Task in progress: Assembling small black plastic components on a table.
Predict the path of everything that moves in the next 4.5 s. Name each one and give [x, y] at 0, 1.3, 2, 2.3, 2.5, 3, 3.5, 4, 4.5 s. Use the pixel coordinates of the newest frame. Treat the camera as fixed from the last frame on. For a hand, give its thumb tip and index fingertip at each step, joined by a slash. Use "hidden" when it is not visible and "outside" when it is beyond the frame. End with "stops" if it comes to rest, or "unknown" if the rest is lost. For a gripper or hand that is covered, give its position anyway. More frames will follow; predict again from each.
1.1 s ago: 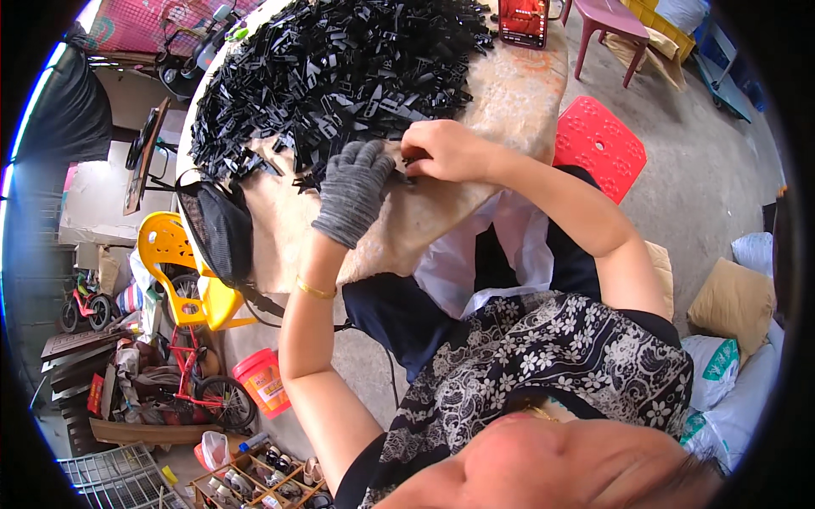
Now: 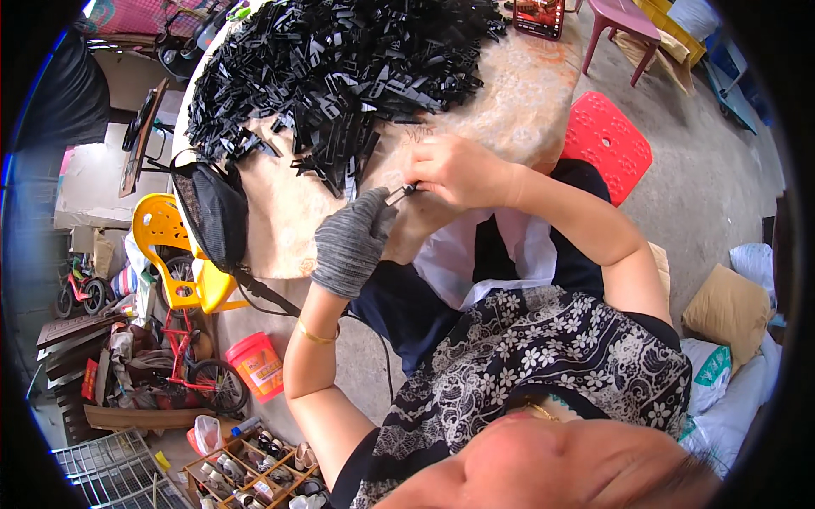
black forked plastic clip body: [393, 197] [421, 190] [431, 223] [439, 217] stops
black forked plastic clip body: hidden hidden [381, 145] [390, 150] [393, 157] [399, 176] [414, 181] [425, 182] [441, 175]
small black plastic insert: hidden hidden hidden hidden [447, 105] [447, 165] [443, 163] [441, 174] hidden
left hand: [388, 212]/[383, 195] [411, 201]/[396, 190] [404, 190]/[382, 151] [406, 160]/[384, 155] [412, 177]/[391, 173] [391, 196]/[381, 171] [412, 195]/[405, 178] [421, 196]/[414, 181] [441, 187]/[421, 175]
right hand: [426, 191]/[415, 181] [430, 198]/[428, 187] [451, 214]/[447, 199] [459, 103]/[452, 90] [457, 108]/[451, 97] [457, 168]/[450, 156] [455, 167]/[451, 157] [454, 175]/[448, 165] [456, 180]/[457, 169]

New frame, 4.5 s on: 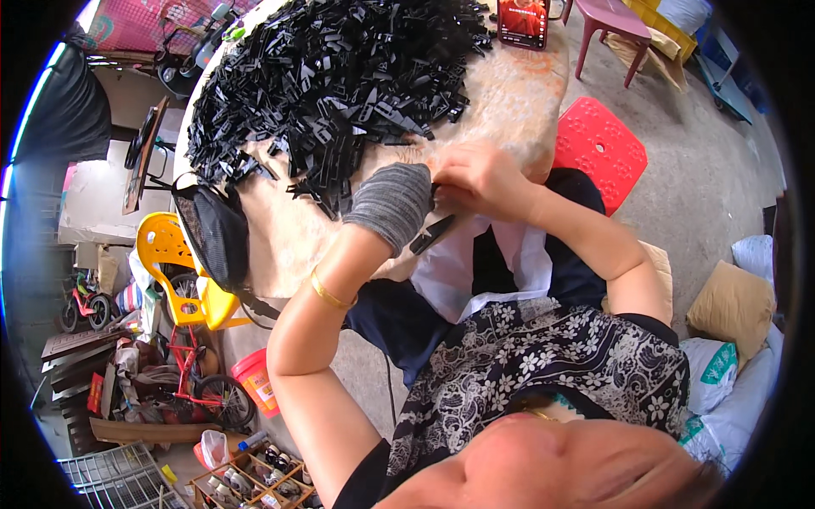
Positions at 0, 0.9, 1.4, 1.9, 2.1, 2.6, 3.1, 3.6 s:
black forked plastic clip body: [432, 191] [419, 202] [433, 220] [440, 211] stops
black forked plastic clip body: hidden hidden hidden hidden [376, 190] [409, 190] [413, 194] [414, 195]
small black plastic insert: hidden hidden hidden [435, 132] [433, 182] [430, 184] stops
left hand: [433, 203]/[414, 192] [431, 214]/[412, 162] [339, 208]/[356, 193] [349, 195]/[367, 176] [359, 194]/[370, 178] [408, 206]/[402, 185] [413, 206]/[408, 190] [416, 208]/[411, 192]
right hand: [446, 195]/[447, 184] [428, 204]/[423, 195] [438, 197]/[432, 189] [440, 140]/[436, 132] [443, 180]/[433, 173] [442, 184]/[434, 176] [441, 187]/[434, 179] [440, 191]/[433, 181]

